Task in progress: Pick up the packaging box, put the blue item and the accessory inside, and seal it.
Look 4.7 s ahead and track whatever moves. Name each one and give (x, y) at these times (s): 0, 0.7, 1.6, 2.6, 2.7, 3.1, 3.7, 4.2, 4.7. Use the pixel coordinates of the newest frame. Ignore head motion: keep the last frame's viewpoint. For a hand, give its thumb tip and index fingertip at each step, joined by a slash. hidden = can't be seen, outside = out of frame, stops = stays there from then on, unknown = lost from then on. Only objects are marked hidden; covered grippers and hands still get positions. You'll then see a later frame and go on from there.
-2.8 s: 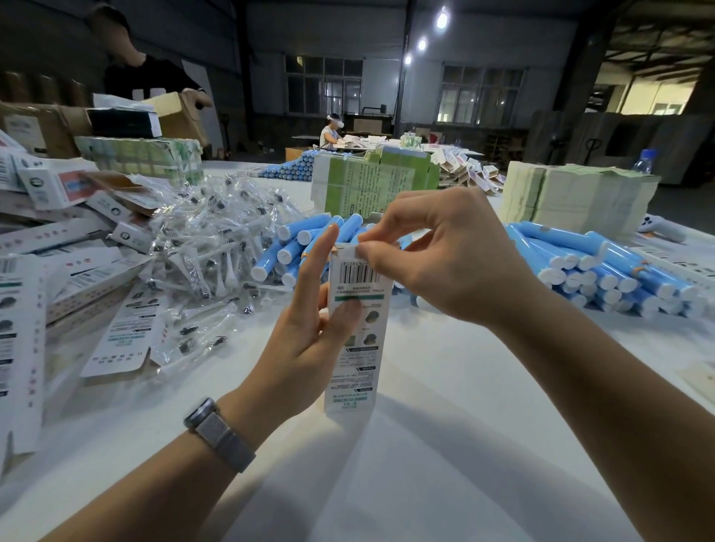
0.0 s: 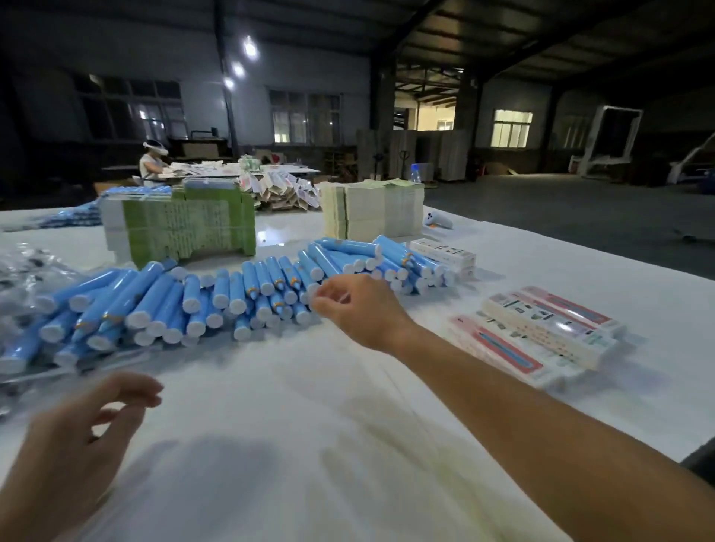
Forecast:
white and pink toothbrush box: hidden hidden outside (62, 402) (61, 401) (60, 400) (53, 403) (66, 403) (75, 399)
blue electric toothbrush handle: hidden hidden hidden hidden hidden (223, 293) (17, 428) (77, 195) (159, 223)
left hand: (149, 408)/(163, 395) outside outside (71, 411)/(109, 362) (31, 416)/(110, 364) (35, 383)/(114, 359) (37, 381)/(122, 363) (29, 387)/(117, 361) (42, 386)/(122, 363)
right hand: (310, 301)/(313, 304) outside outside (222, 297)/(227, 294) (229, 296)/(235, 290) (219, 305)/(225, 300) (127, 411)/(147, 405) (132, 236)/(117, 249) (189, 174)/(186, 186)

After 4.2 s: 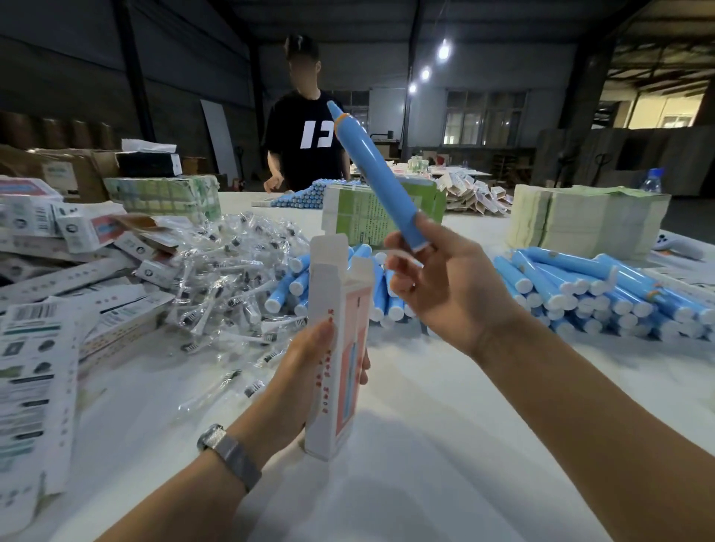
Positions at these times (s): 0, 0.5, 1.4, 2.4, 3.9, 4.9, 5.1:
blue electric toothbrush handle: (378, 179) (442, 210) (412, 195) hidden hidden hidden hidden
left hand: (339, 334)/(361, 327) (348, 336)/(365, 330) (352, 334)/(363, 321) (347, 328)/(373, 327) (368, 375)/(366, 350) (331, 311)/(324, 275) (329, 303)/(306, 257)
right hand: (411, 219)/(390, 229) (485, 163)/(483, 174) (367, 250)/(374, 232) (358, 268)/(344, 257) (362, 219)/(392, 191) (334, 300)/(343, 289) (335, 294)/(337, 247)

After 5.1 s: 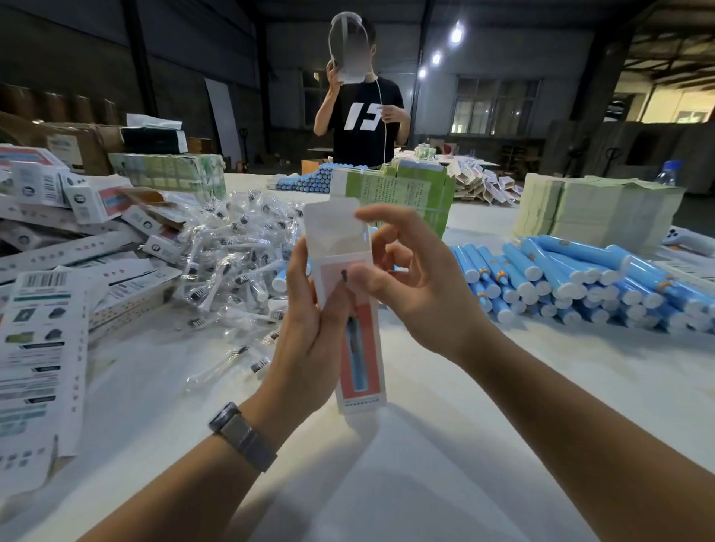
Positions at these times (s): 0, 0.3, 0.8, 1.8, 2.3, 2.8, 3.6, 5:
white and pink toothbrush box: (351, 316) (347, 320) (376, 352) (425, 358) (430, 355) (432, 361) (418, 369) outside
left hand: (343, 279)/(319, 232) (338, 289)/(318, 231) (369, 297)/(372, 261) (389, 303)/(396, 260) (393, 262)/(401, 255) (381, 272)/(383, 231) (380, 279)/(390, 265) (380, 352)/(393, 281)
right hand: (350, 269)/(354, 220) (363, 272)/(363, 228) (392, 286)/(385, 280) (397, 285)/(392, 272) (401, 266)/(395, 259) (399, 262)/(394, 260) (404, 276)/(391, 269) (641, 258)/(594, 275)

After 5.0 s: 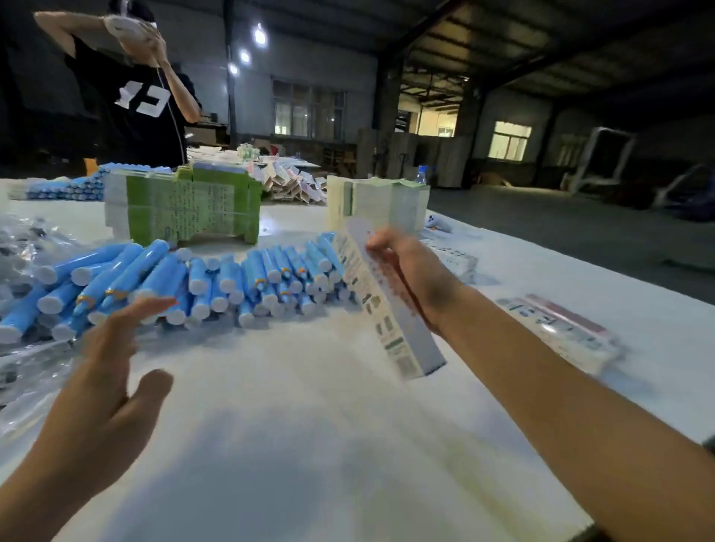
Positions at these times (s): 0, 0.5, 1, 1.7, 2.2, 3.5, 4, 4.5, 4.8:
white and pink toothbrush box: (388, 302) (514, 310) (604, 317) hidden hidden hidden hidden hidden hidden
white and pink toothbrush box: outside outside outside outside outside (104, 337) (65, 336) (92, 346) (112, 320)
blue electric toothbrush handle: hidden hidden hidden hidden hidden hidden hidden (267, 273) (251, 212)
right hand: (366, 245)/(353, 261) (552, 302)/(539, 294) (320, 277)/(313, 284) (95, 343)/(75, 345) (10, 375)/outside (158, 371)/(143, 303) (188, 301)/(163, 267) (266, 271)/(260, 263) (300, 154)/(287, 174)

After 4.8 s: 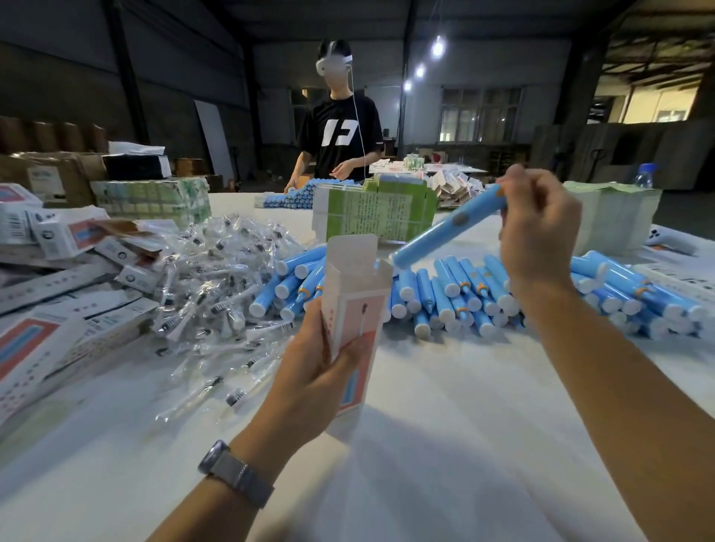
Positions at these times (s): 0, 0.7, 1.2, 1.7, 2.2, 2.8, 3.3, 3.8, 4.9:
white and pink toothbrush box: (353, 330) (320, 327) (269, 299) (334, 310) (344, 336) (346, 344) (342, 344) (348, 351) (360, 377)
wrapped brush head: (250, 388) hidden hidden (419, 187) (360, 210) hidden hidden hidden hidden
left hand: (363, 341)/(359, 308) (337, 320)/(325, 305) (285, 304)/(270, 289) (355, 332)/(328, 314) (367, 332)/(340, 324) (369, 329)/(333, 285) (359, 329)/(313, 268) (357, 329)/(327, 274) (360, 333)/(339, 280)
right hand: (516, 164)/(494, 186) (356, 262)/(356, 249) (273, 383)/(268, 375) (419, 215)/(423, 134) (359, 248)/(380, 167) (352, 278)/(336, 274) (365, 278)/(353, 249) (363, 291)/(347, 283) (353, 300)/(344, 288)

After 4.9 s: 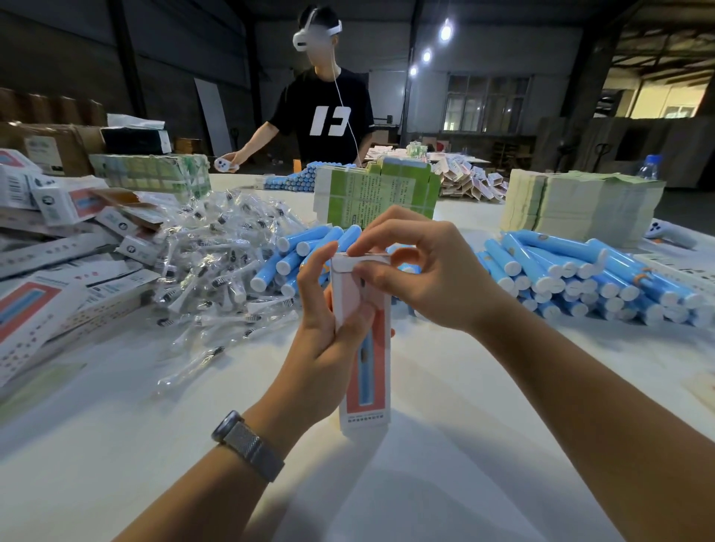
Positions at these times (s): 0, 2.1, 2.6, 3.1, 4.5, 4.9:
white and pink toothbrush box: (364, 341) hidden hidden outside hidden hidden
white and pink toothbrush box: (28, 318) hidden hidden hidden (389, 305) (400, 277)

